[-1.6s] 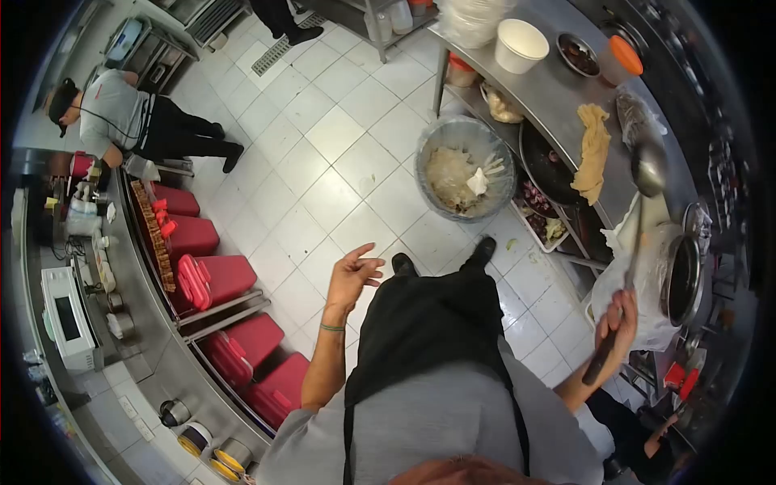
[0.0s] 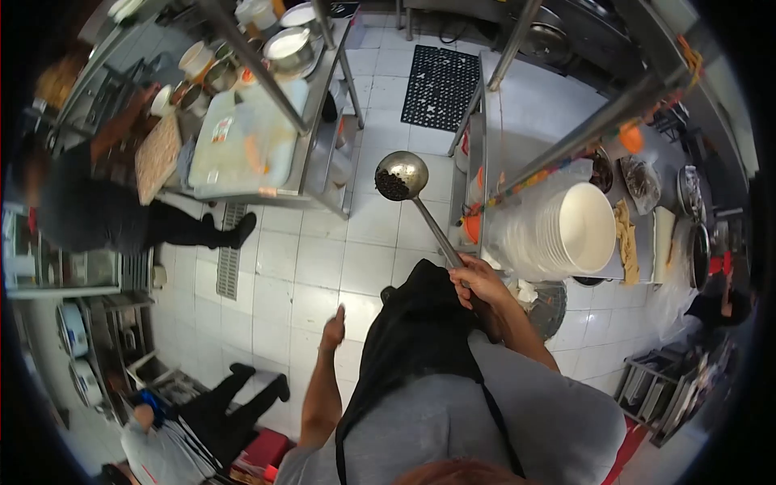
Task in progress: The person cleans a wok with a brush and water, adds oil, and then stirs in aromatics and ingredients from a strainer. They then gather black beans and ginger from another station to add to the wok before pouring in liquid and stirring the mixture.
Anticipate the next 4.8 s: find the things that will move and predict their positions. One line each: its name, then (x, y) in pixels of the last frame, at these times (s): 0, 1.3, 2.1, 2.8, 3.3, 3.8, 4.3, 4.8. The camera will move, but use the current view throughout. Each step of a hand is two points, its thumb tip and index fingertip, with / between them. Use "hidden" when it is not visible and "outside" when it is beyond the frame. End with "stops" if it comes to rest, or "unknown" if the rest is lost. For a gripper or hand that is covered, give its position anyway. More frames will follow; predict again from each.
long steel ladle with wooden handle: (427, 216) (478, 5) outside outside outside outside outside outside
left hand: (343, 319)/(340, 304) (417, 42)/(413, 48) (389, 10)/(388, 14) outside outside stops
right hand: (451, 271)/(454, 271) (472, 16)/(472, 18) outside outside outside outside outside outside

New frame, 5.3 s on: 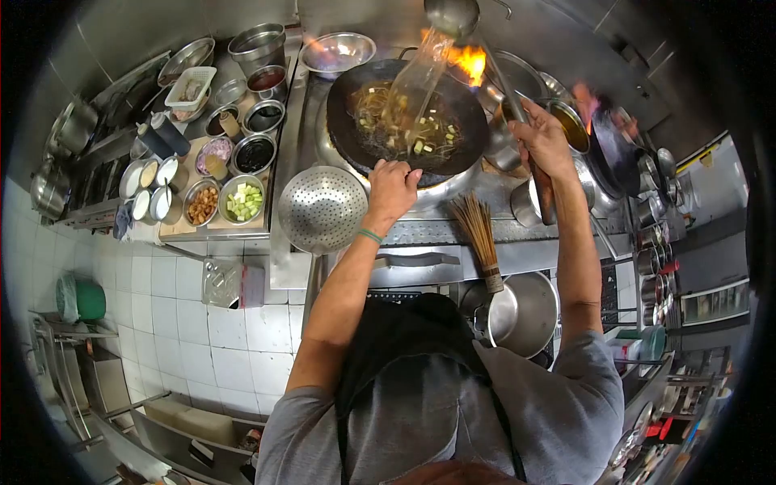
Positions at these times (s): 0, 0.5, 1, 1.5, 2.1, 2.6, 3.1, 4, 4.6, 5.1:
long steel ladle with wooden handle: (500, 79) (476, 135) (454, 148) (500, 78) (426, 151) (492, 99) (452, 154) (328, 142) (277, 173) (273, 165)
left hand: (419, 172)/(407, 179) (418, 174)/(406, 179) (416, 175)/(405, 179) (416, 175)/(406, 180) (415, 173)/(404, 178) (414, 173)/(405, 176) (417, 175)/(407, 176) (334, 227)/(332, 208) (248, 330)/(246, 325) (258, 315)/(256, 307)
right hand: (509, 125)/(508, 101) (482, 178)/(484, 164) (475, 166)/(478, 173) (502, 127)/(508, 101) (455, 156)/(444, 160) (509, 144)/(509, 119) (461, 227)/(472, 202) (360, 197)/(355, 179) (296, 203)/(294, 190) (293, 190)/(295, 191)

